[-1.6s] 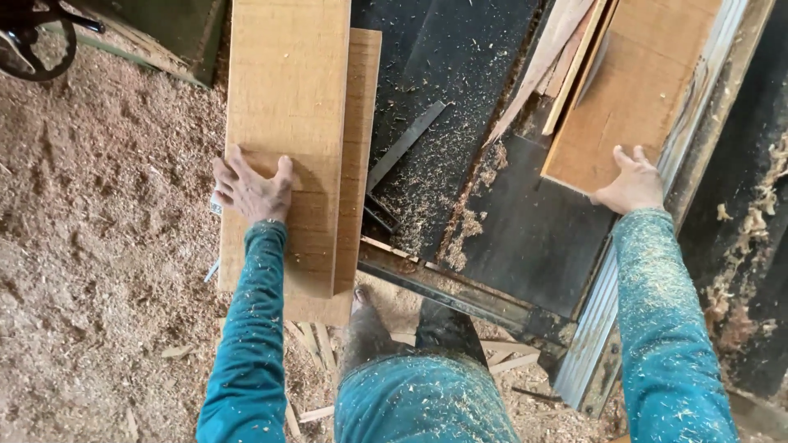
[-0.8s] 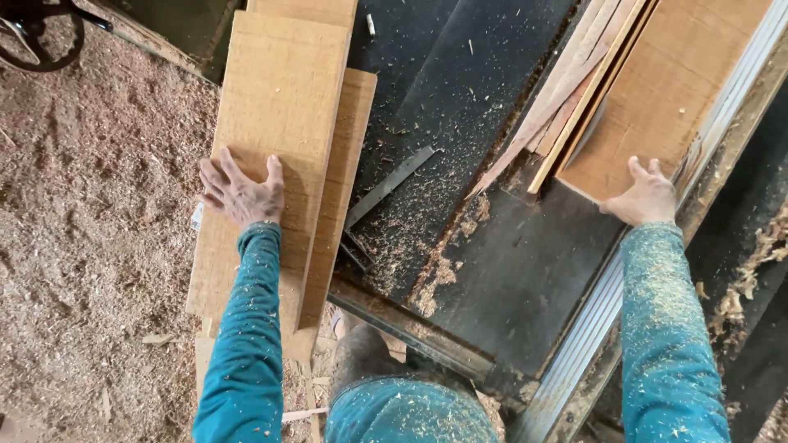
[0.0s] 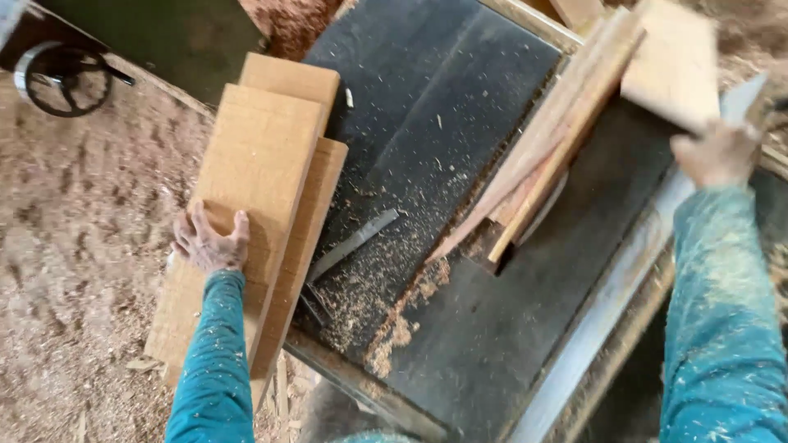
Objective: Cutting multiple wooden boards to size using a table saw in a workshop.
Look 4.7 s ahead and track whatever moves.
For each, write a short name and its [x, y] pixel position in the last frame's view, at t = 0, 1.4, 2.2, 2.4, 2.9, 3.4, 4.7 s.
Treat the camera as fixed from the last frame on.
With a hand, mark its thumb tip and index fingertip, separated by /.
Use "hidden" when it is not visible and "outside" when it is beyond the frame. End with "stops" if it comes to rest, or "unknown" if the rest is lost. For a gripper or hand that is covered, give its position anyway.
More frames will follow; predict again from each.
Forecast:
light brown wooden board: [238, 224] [393, 438] [479, 414] [473, 405] [484, 378] [504, 345] [549, 272]
left hand: [242, 215]/[199, 201] outside outside/[411, 442] outside/[413, 435] outside/[428, 409] [371, 404]/[382, 378] [249, 286]/[205, 258]
right hand: [670, 144]/[698, 133] outside outside outside outside/[458, 436] outside/[482, 407] [496, 375]/[532, 329]

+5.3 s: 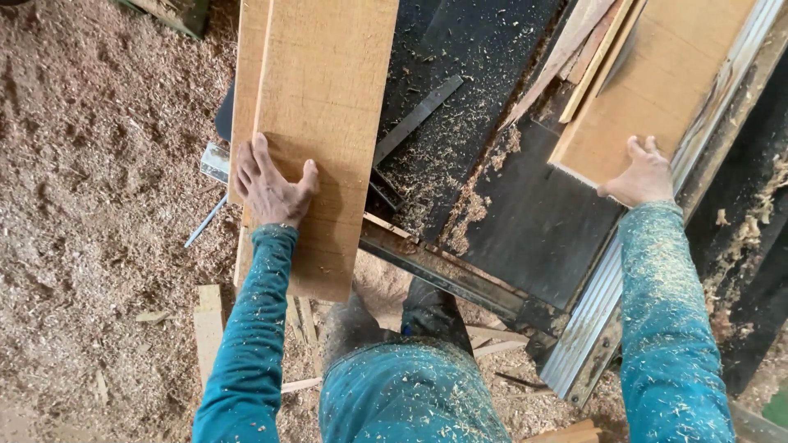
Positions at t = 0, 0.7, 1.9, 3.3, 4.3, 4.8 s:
light brown wooden board: [653, 68] [687, 11] hidden hidden hidden hidden
light brown wooden board: [315, 141] [315, 141] [314, 145] [531, 284] [571, 210] [590, 178]
left hand: [310, 159]/[257, 132] [302, 105]/[247, 89] [303, 122]/[250, 107] [433, 393]/[472, 363] [479, 301]/[510, 286] [339, 189]/[321, 157]
right hand: [598, 192]/[632, 135] [625, 134]/[661, 77] [635, 39]/outside [509, 388]/[522, 390] [514, 336]/[535, 290] [530, 313]/[553, 265]

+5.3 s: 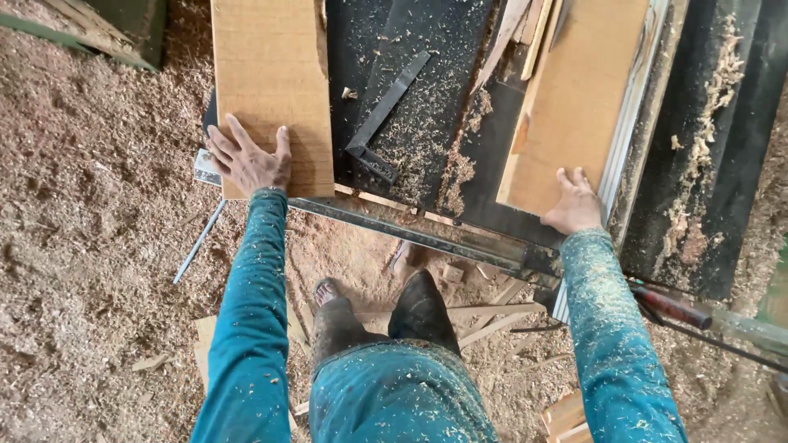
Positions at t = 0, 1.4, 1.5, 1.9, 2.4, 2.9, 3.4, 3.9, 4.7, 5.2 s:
light brown wooden board: [575, 96] outside outside outside outside hidden hidden hidden hidden hidden
wooden board with chipped edge: [272, 71] [272, 71] [272, 71] [272, 71] [272, 71] [272, 71] [284, 48] [310, 95] [522, 297] [520, 262]
left hand: [283, 131]/[228, 116] [273, 94]/[216, 90] [272, 94]/[216, 89] [272, 93]/[217, 88] [270, 85]/[215, 80] [274, 78]/[221, 72] [261, 160]/[214, 147] [294, 261]/[266, 243] [475, 333]/[469, 312] [495, 350]/[482, 297]
right hand: [537, 220]/[560, 173] [572, 110]/[590, 56] [576, 100]/[592, 46] [584, 76]/[601, 21] [604, 8]/outside outside [336, 186]/[345, 168] [333, 189]/[342, 202] outside [543, 373]/[533, 373]

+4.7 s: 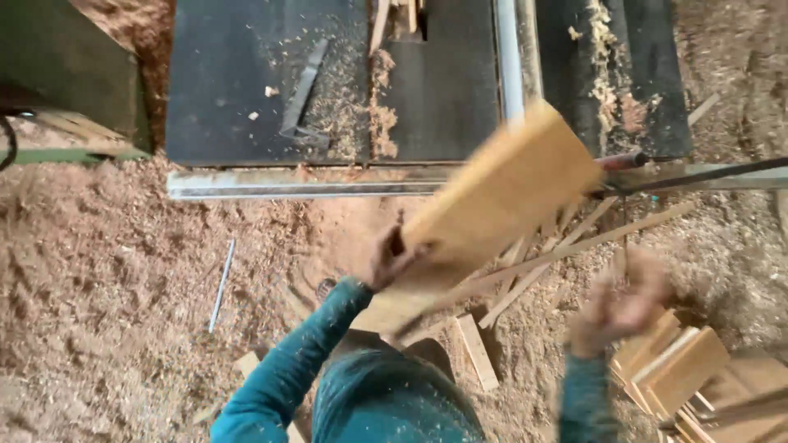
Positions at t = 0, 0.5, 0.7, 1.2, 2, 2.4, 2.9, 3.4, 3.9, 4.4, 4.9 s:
wooden board with chipped edge: [480, 215] [477, 191] [472, 172] [473, 119] [474, 89] [471, 73] [472, 53] [475, 37] [470, 17] [471, 2] outside
left hand: [426, 244]/[418, 231] [468, 267]/[437, 222] [455, 297]/[445, 244] [443, 239]/[444, 188] [439, 197]/[444, 157] [438, 171]/[445, 137] [348, 226]/[336, 204] [215, 171]/[185, 183] [212, 155]/[184, 173] [214, 155]/[185, 173] unknown
right hand: [577, 265]/[610, 248] [524, 277]/[521, 284] [520, 258]/[516, 262] [475, 236]/[486, 201] [481, 198]/[478, 151] [480, 179]/[475, 133] [482, 158]/[477, 116] [474, 144]/[480, 98] [470, 126]/[479, 78] [471, 108]/[477, 58] [469, 84]/[476, 37]

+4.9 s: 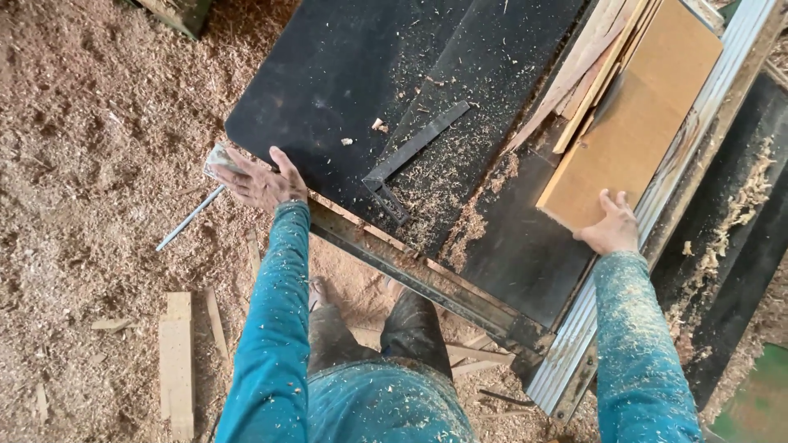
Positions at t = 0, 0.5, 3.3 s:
wooden board with chipped edge: [632, 121] [647, 94] hidden
right hand: [567, 236]/[604, 194] [590, 211]/[621, 163] outside

